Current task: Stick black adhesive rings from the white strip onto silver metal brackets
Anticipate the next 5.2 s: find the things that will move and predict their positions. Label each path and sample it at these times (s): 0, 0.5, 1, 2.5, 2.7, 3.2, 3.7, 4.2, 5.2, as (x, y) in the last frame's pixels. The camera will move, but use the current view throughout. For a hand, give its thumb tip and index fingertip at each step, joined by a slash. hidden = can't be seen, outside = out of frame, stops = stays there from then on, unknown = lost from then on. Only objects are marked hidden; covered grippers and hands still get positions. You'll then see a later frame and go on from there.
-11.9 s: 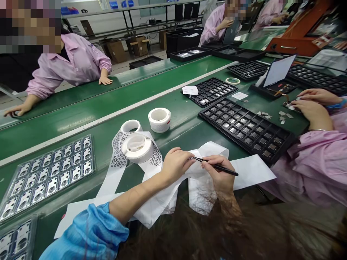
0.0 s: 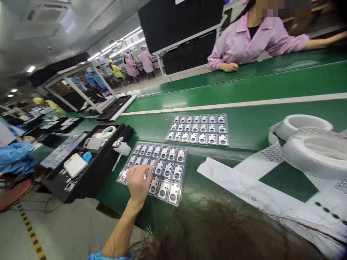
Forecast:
white strip of black adhesive rings: (339, 188) (339, 188) (339, 188) (339, 180) (341, 181) (339, 179) (342, 179) (344, 179) outside
left hand: (152, 170)/(154, 171) (209, 224)/(217, 233) (262, 203)/(269, 207) outside outside outside outside (341, 176)/outside outside

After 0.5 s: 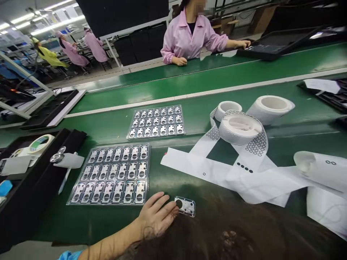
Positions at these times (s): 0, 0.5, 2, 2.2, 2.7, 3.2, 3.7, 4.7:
black tweezers: hidden (326, 196) (296, 155) (296, 154) (294, 154) (295, 155) (282, 152) (288, 155)
white strip of black adhesive rings: (256, 147) (256, 147) (249, 145) (249, 145) (249, 144) (250, 144) (251, 144) (256, 138)
left hand: (174, 212)/(181, 217) (208, 179)/(212, 180) (255, 152)/(255, 153) (255, 152)/(254, 153) (255, 151)/(256, 154) (255, 151)/(255, 152) (247, 143)/(250, 135) (284, 151)/(269, 150)

